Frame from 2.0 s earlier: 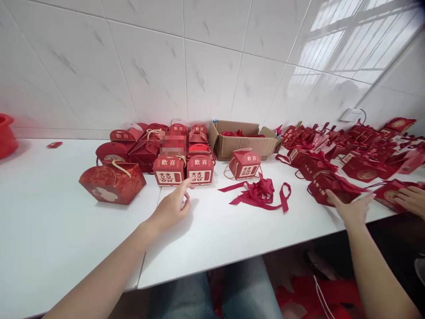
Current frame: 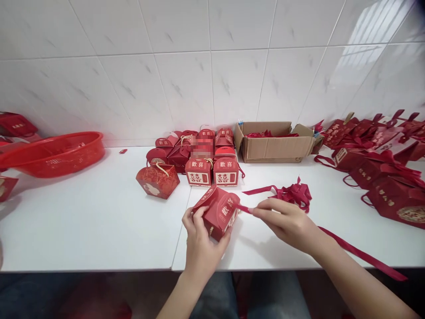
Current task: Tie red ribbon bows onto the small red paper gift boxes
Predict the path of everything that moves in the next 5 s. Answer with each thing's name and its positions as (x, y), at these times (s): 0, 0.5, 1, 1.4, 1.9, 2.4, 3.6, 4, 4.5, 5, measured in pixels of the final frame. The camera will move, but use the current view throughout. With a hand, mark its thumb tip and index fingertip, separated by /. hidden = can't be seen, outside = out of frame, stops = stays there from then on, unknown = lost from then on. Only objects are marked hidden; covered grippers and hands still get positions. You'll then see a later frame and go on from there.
red gift box with double-happiness print: (218, 212) (222, 215) (224, 220) (223, 229) (223, 221) (221, 227) (227, 222) stops
red satin ribbon: (329, 236) (360, 260) (336, 252) (242, 234) (238, 241) (245, 237) (249, 227) (227, 206) (227, 203) (249, 196)
left hand: (228, 226)/(208, 206) (233, 231)/(213, 210) (216, 207)/(227, 199) (224, 191)/(230, 194) (207, 203)/(207, 201) (205, 200)/(203, 198) (206, 175)/(200, 183) (182, 138)/(183, 147) (152, 117)/(155, 126) (203, 88)/(203, 105)
right hand: (265, 213)/(249, 212) (264, 210)/(244, 211) (250, 212)/(238, 210) (240, 200)/(233, 192) (244, 183)/(242, 197) (213, 200)/(224, 212) (237, 200)/(240, 209) (256, 236)/(251, 261) (305, 193)/(288, 190) (252, 131)/(249, 139)

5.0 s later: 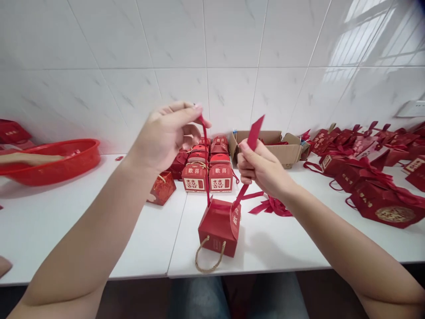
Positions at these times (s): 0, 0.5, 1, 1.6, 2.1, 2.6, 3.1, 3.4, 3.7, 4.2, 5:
red gift box with double-happiness print: (220, 227) (230, 223) (230, 223) (230, 223) (230, 223) (230, 223) (232, 229) (231, 223) (230, 222) (218, 222) (376, 228)
red satin ribbon: (239, 198) (230, 154) (237, 173) (231, 186) (231, 208) (230, 210) (234, 204) (236, 204) (235, 209) (218, 207) (393, 218)
left hand: (201, 109)/(201, 122) (236, 127)/(236, 129) (225, 155)/(233, 156) (192, 178)/(186, 187) (202, 197)/(204, 198) (204, 217)/(205, 217) (228, 209)/(237, 202) (226, 213)/(238, 206) (229, 209)/(233, 216) (198, 203)/(203, 202) (208, 239)/(208, 227)
right hand: (241, 143)/(240, 149) (224, 131)/(226, 164) (249, 162)/(241, 168) (276, 185)/(282, 194) (262, 210)/(262, 204) (257, 217)/(260, 222) (231, 208)/(238, 213) (241, 212)/(244, 213) (241, 216)/(245, 218) (257, 214)/(252, 208) (366, 227)/outside

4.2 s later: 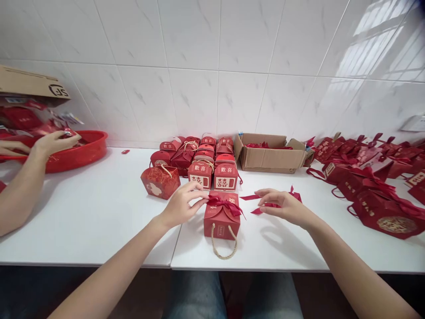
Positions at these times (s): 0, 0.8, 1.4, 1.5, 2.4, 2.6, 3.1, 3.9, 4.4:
red gift box with double-happiness print: (222, 217) (375, 233) (391, 199) (384, 205) stops
red satin ribbon: (223, 203) (391, 222) (403, 188) (395, 191) stops
orange-red patterned gift box: (160, 181) (160, 181) (160, 181) (160, 181) (160, 181) (166, 181) (211, 213) (210, 209) (208, 200)
left hand: (204, 197)/(209, 198) (211, 234)/(211, 222) (210, 236)/(210, 225) (211, 236)/(210, 225) (169, 186)/(149, 167) (173, 189)/(152, 170) (203, 236)/(201, 197) (206, 229)/(194, 187) (206, 214)/(184, 181)
right hand: (261, 212)/(256, 206) (367, 233)/outside (365, 197)/outside (340, 201)/(397, 203) (242, 199)/(237, 197) (242, 201)/(237, 197) (227, 206)/(221, 194) (224, 234)/(231, 238) (231, 217)/(232, 226)

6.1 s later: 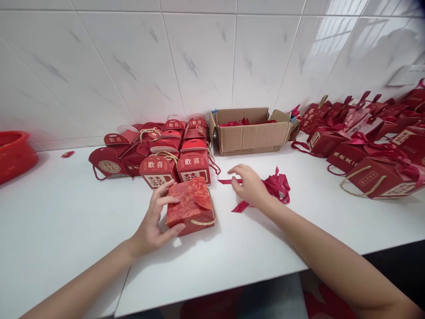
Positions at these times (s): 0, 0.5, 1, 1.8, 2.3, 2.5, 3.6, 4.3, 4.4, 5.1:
orange-red patterned gift box: (191, 206) (204, 195) (202, 195) (201, 195) (201, 197) (201, 197) (201, 200) stops
red satin ribbon: (232, 182) (260, 171) (318, 150) (250, 191) (246, 194) (247, 192) (240, 190) stops
left hand: (181, 218)/(180, 202) (197, 210)/(194, 191) (185, 205)/(191, 182) (190, 210)/(179, 174) (185, 179)/(192, 171) (185, 157)/(187, 160) (201, 189)/(201, 191) (202, 183)/(203, 192) (202, 182)/(203, 193) (201, 184)/(196, 194)

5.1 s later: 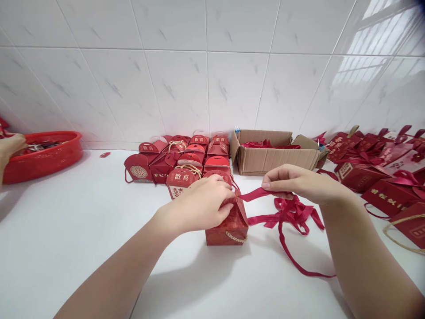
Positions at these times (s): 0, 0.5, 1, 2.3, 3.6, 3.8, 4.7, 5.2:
red satin ribbon: (280, 222) (280, 221) (276, 218) (276, 180) (242, 220) stops
left hand: (230, 203)/(224, 214) (230, 202)/(228, 208) (231, 201)/(226, 210) (225, 212)/(202, 214) (205, 209)/(208, 197) (205, 209)/(206, 198) (208, 209)/(200, 204) (206, 207)/(196, 206)
right hand: (262, 189)/(274, 197) (262, 190)/(274, 198) (251, 192)/(265, 200) (356, 127)/(349, 139) (229, 196)/(238, 202) (229, 196)/(240, 202) (228, 193)/(233, 197) (226, 193)/(232, 199)

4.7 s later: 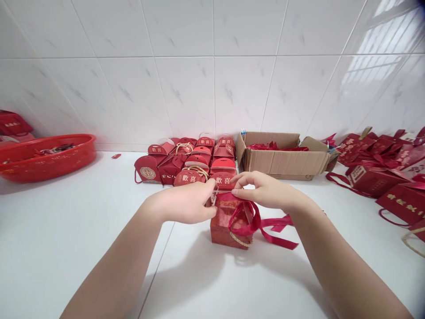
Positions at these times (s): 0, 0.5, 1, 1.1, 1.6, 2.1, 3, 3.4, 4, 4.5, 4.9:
orange-red patterned gift box: (232, 223) (230, 223) (230, 223) (230, 223) (231, 222) (232, 223) (229, 221) (229, 221) (226, 229) (222, 238) (224, 251)
red satin ribbon: (251, 222) (250, 221) (250, 221) (250, 221) (251, 222) (251, 222) (213, 193) (220, 197) (222, 206) (239, 200) (220, 207)
left hand: (215, 210)/(207, 204) (213, 207)/(203, 207) (212, 206)/(195, 209) (211, 206)/(194, 210) (212, 206)/(193, 210) (215, 195)/(200, 201) (143, 113)/(150, 122) (176, 145)/(172, 131) (171, 140)/(165, 119) (188, 115)/(184, 109) (210, 102)/(204, 102)
right hand: (236, 195)/(240, 199) (234, 194)/(239, 200) (234, 195)/(240, 200) (234, 195)/(239, 200) (229, 198)/(239, 203) (228, 196)/(239, 202) (257, 223)/(264, 220) (271, 181)/(267, 178) (270, 169)/(283, 184) (273, 131)/(269, 132) (248, 116)/(243, 129)

